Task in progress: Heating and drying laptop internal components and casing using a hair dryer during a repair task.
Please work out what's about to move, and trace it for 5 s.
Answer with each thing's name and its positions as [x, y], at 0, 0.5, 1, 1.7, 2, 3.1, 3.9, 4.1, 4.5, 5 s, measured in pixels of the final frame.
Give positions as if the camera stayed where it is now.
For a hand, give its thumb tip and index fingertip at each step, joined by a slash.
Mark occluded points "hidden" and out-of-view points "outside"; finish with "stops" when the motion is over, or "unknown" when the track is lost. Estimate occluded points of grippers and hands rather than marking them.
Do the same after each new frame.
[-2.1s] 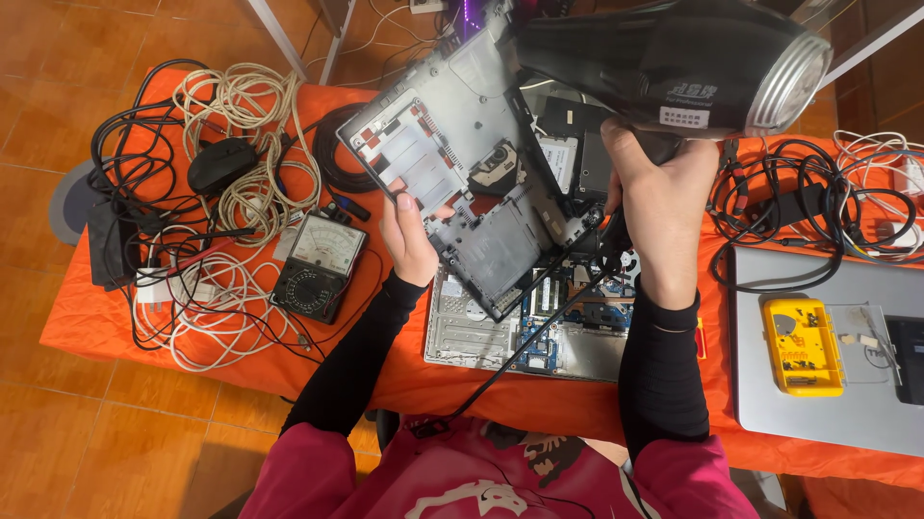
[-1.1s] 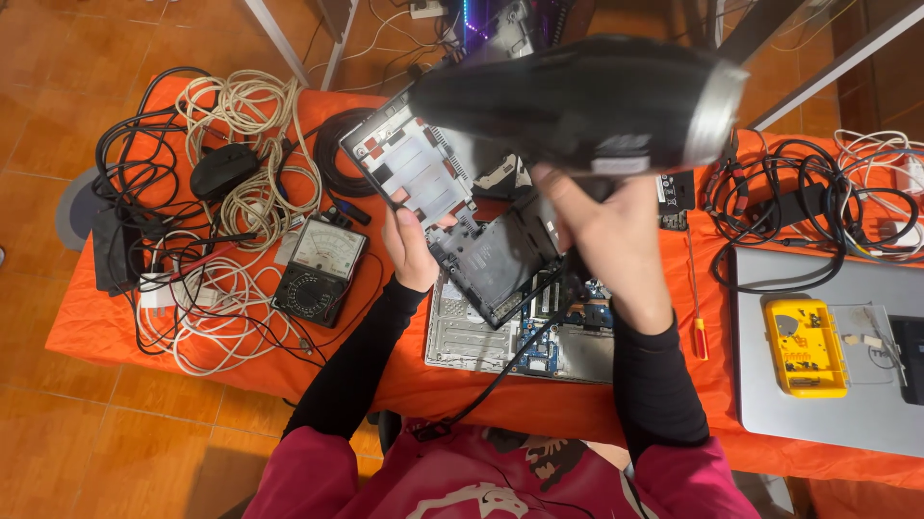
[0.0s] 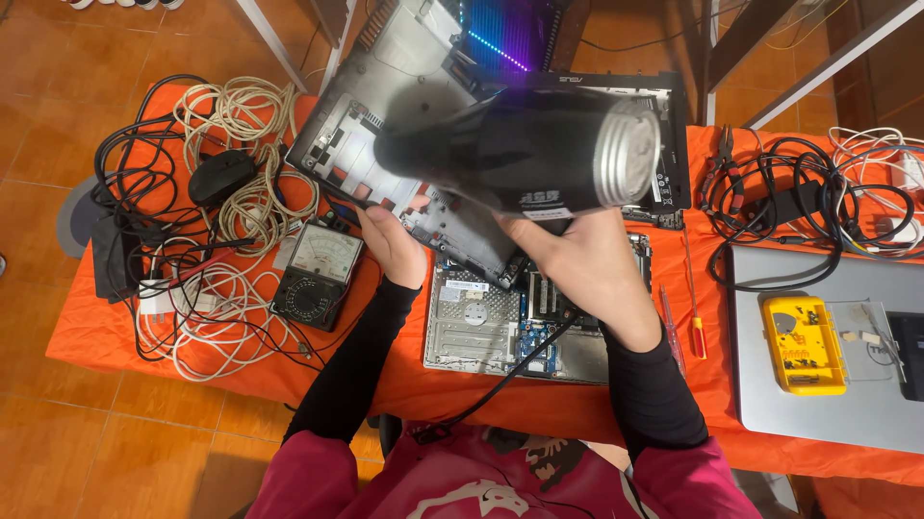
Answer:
black hair dryer: [527, 153] [528, 152] [586, 112] [597, 103] [607, 101] [607, 103] [691, 85] [695, 83] [680, 82] [635, 90]
gray and black laptop bottom casing: [416, 133] [401, 128] [413, 126] [438, 123] [443, 113] [447, 108] [491, 123] [488, 121] [479, 115] [460, 108]
left hand: [373, 211]/[364, 175] [361, 208]/[376, 176] [358, 197]/[406, 182] [386, 183]/[402, 149] [405, 184]/[408, 148] [404, 190]/[406, 149] [440, 208]/[441, 166] [433, 205]/[434, 162] [427, 202]/[423, 156] [420, 198]/[419, 155]
right hand: [502, 217]/[505, 186] [516, 219]/[518, 184] [540, 178]/[549, 172] [550, 162]/[555, 161] [560, 160]/[565, 162] [565, 162]/[568, 161] [608, 137]/[627, 124] [609, 137]/[627, 126] [602, 141]/[614, 140] [577, 153]/[587, 149]

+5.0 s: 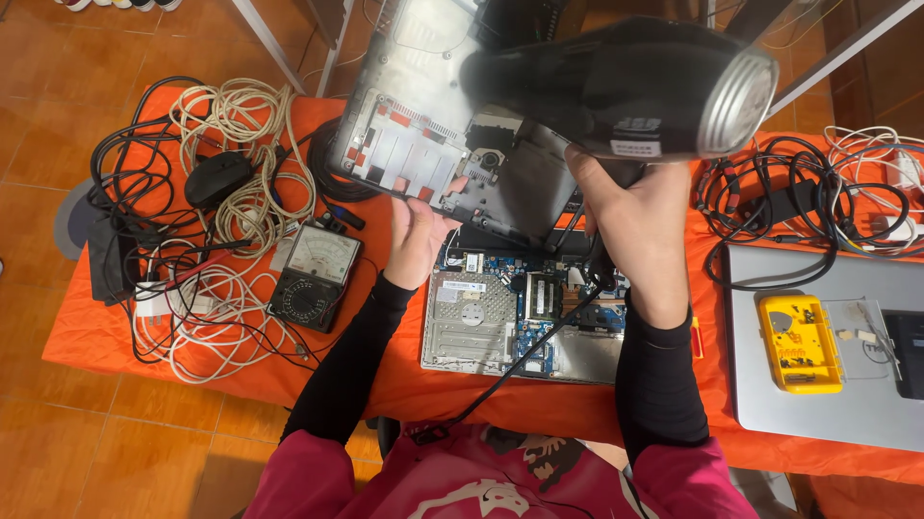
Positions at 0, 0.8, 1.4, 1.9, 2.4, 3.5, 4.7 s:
black hair dryer: [628, 89] [514, 151] [566, 123] [599, 105] [674, 72] [669, 78] [526, 167]
gray and black laptop bottom casing: [455, 108] [390, 91] [351, 93] [345, 95] [390, 95] [397, 97] [437, 101]
left hand: [416, 199]/[415, 156] [358, 190]/[341, 155] [336, 194]/[309, 164] [326, 196]/[305, 165] [349, 200]/[329, 164] [353, 197]/[335, 162] [427, 214]/[405, 177]
right hand: [571, 152]/[581, 149] [505, 212]/[506, 189] [551, 187]/[561, 168] [574, 167]/[589, 152] [615, 128]/[618, 141] [610, 141]/[616, 146] [490, 233]/[495, 200]

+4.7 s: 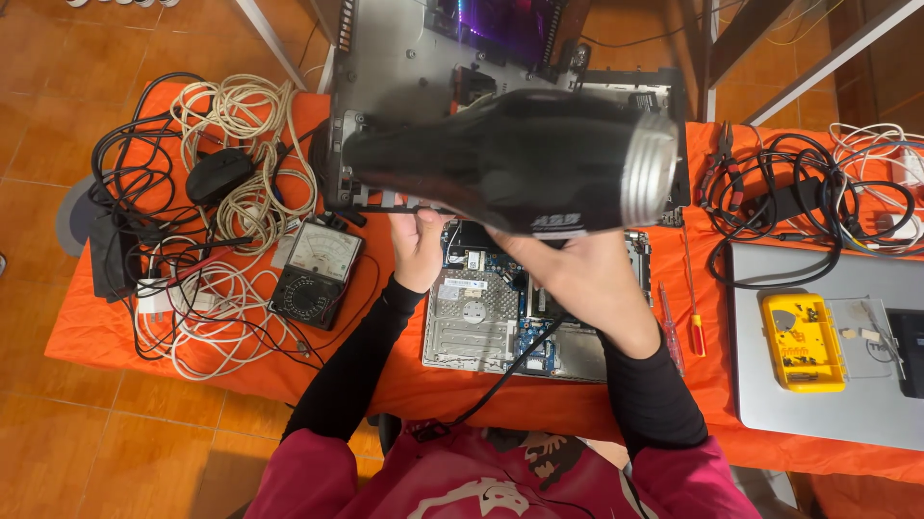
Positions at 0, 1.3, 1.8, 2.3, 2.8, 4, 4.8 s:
black hair dryer: [531, 161] [555, 142] [621, 104] [651, 107] [722, 89] [667, 77] [661, 77]
gray and black laptop bottom casing: [440, 94] [376, 97] [408, 99] [441, 126] [473, 128] [402, 107] [394, 111]
left hand: [429, 209]/[407, 172] [370, 200]/[336, 171] [393, 204]/[363, 172] [437, 223]/[442, 191] [459, 238]/[460, 203] [393, 217]/[370, 181] [383, 222]/[358, 182]
right hand: [494, 229]/[500, 195] [538, 207]/[539, 180] [578, 167]/[587, 145] [577, 169]/[585, 159] [618, 142]/[621, 141] [600, 142]/[607, 145] [600, 138]/[606, 147]

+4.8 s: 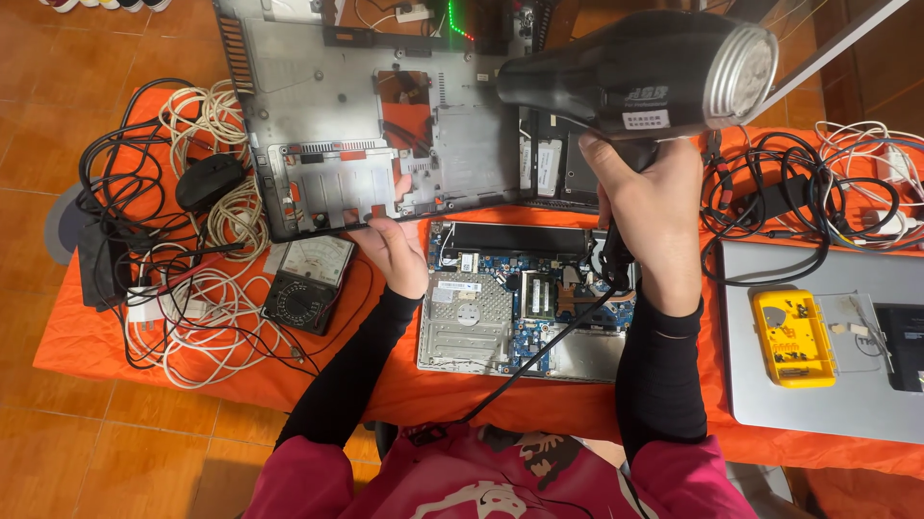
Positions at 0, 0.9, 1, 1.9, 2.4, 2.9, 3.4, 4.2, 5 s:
black hair dryer: [647, 76] [660, 73] [664, 71] [665, 70] [663, 71] [662, 70] [665, 70] [661, 71] [672, 68]
right hand: [588, 137]/[594, 146] [601, 132]/[611, 136] [601, 128]/[612, 133] [604, 128]/[614, 129] [603, 131]/[613, 132] [605, 129]/[618, 129] [604, 131]/[612, 136] [604, 130]/[613, 134] [611, 126]/[619, 130]

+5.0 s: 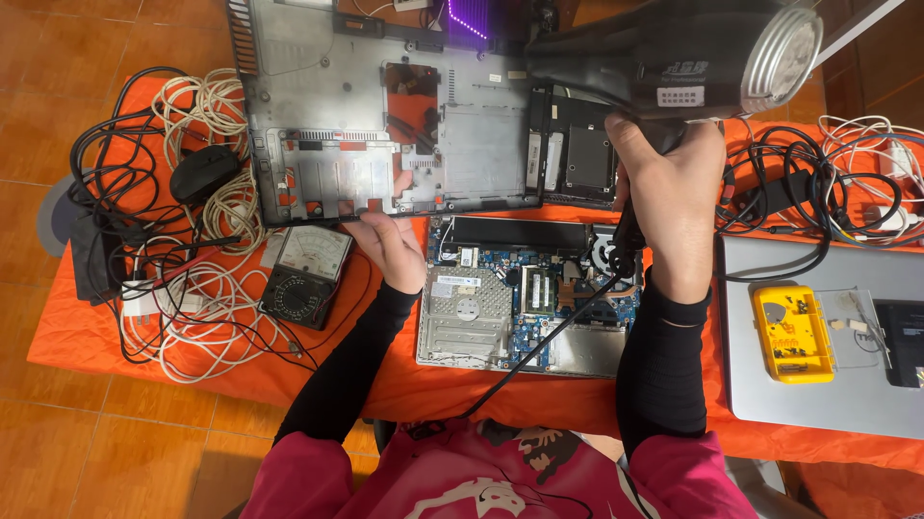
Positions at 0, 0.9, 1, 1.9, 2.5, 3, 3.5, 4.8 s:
black hair dryer: [679, 58] [669, 62] [659, 64] [594, 97] [593, 98] [593, 94] [583, 91] [483, 95]
gray and black laptop bottom casing: [388, 102] [368, 98] [354, 98] [307, 105] [338, 99] [348, 99] [368, 100] [391, 123]
left hand: [364, 218]/[345, 178] [352, 211]/[328, 176] [348, 209]/[322, 176] [329, 204]/[290, 183] [351, 208]/[313, 182] [355, 211]/[328, 177] [367, 209]/[339, 171] [374, 208]/[355, 169]
right hand: [614, 118]/[622, 122] [609, 121]/[621, 123] [605, 125]/[617, 122] [567, 158]/[578, 130] [559, 165]/[572, 134] [555, 168]/[564, 144] [555, 162]/[564, 145] [503, 181]/[520, 176]

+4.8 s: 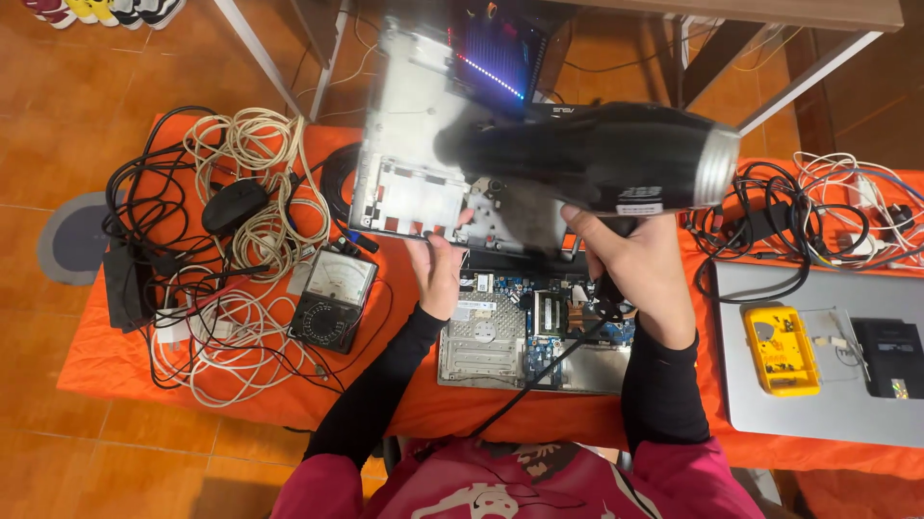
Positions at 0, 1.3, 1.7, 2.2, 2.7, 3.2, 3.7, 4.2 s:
black hair dryer: [606, 159] [453, 125] [434, 169] stops
gray and black laptop bottom casing: [448, 161] [221, 254] [296, 225] [464, 185] [694, 168] [790, 244] [792, 243] [810, 235]
left hand: [434, 236]/[411, 201] [234, 353]/[226, 302] [282, 321]/[302, 287] [427, 264]/[426, 232] [528, 230]/[518, 191] [495, 225]/[487, 199] [499, 229]/[492, 203] [512, 235]/[505, 209]
right hand: [569, 214]/[583, 209] [436, 154]/[440, 166] [424, 181]/[419, 193] [595, 196]/[579, 220] [790, 250]/[791, 247] [882, 307]/[871, 311] [901, 308]/[922, 300] [870, 309]/[871, 290]

